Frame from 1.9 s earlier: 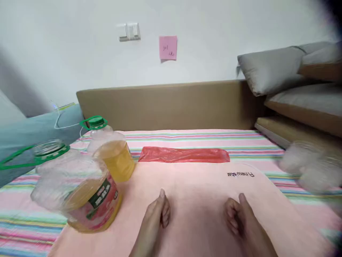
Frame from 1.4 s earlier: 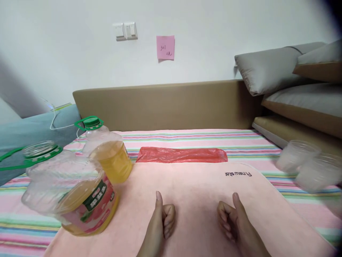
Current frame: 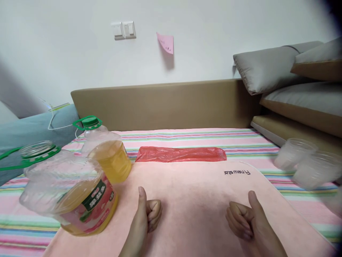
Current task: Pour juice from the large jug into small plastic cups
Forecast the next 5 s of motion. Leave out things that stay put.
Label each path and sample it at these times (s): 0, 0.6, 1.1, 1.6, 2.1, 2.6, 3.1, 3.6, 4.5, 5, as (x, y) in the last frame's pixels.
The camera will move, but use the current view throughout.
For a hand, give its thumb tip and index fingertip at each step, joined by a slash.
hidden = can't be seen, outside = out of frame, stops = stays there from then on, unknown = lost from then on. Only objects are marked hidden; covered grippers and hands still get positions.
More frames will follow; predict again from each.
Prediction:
right hand: (246, 192)/(246, 231) (245, 192)/(246, 230) (245, 192)/(246, 229) (246, 191)/(246, 229) (247, 190)/(246, 228) (246, 190)/(246, 228) (246, 191)/(247, 229) (246, 190)/(246, 228) (255, 193)/(247, 228) (248, 191)/(246, 227)

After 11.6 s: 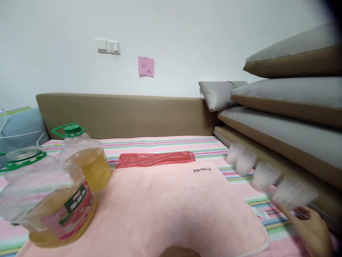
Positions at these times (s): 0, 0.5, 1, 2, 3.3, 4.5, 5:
stack of clear plastic cups: hidden hidden hidden (201, 195) (189, 201) (178, 199) (179, 199)

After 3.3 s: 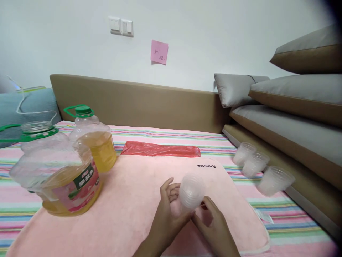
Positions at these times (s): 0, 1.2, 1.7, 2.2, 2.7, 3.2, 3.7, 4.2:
stack of clear plastic cups: (191, 193) (180, 189) (181, 189) (183, 192) (185, 192) (178, 189) (168, 177) (168, 178)
single clear plastic cup: hidden hidden hidden hidden hidden (212, 168) (198, 176) (197, 177)
left hand: (192, 209)/(172, 181) (178, 202)/(164, 174) (179, 203)/(164, 177) (182, 207)/(166, 179) (182, 208)/(167, 179) (178, 201)/(163, 176) (170, 187)/(150, 170) (170, 189)/(151, 170)
right hand: (192, 208)/(193, 202) (195, 193)/(200, 161) (193, 192)/(197, 164) (194, 195)/(199, 164) (195, 195)/(201, 162) (224, 174)/(233, 152) (199, 176)/(210, 159) (196, 179)/(206, 162)

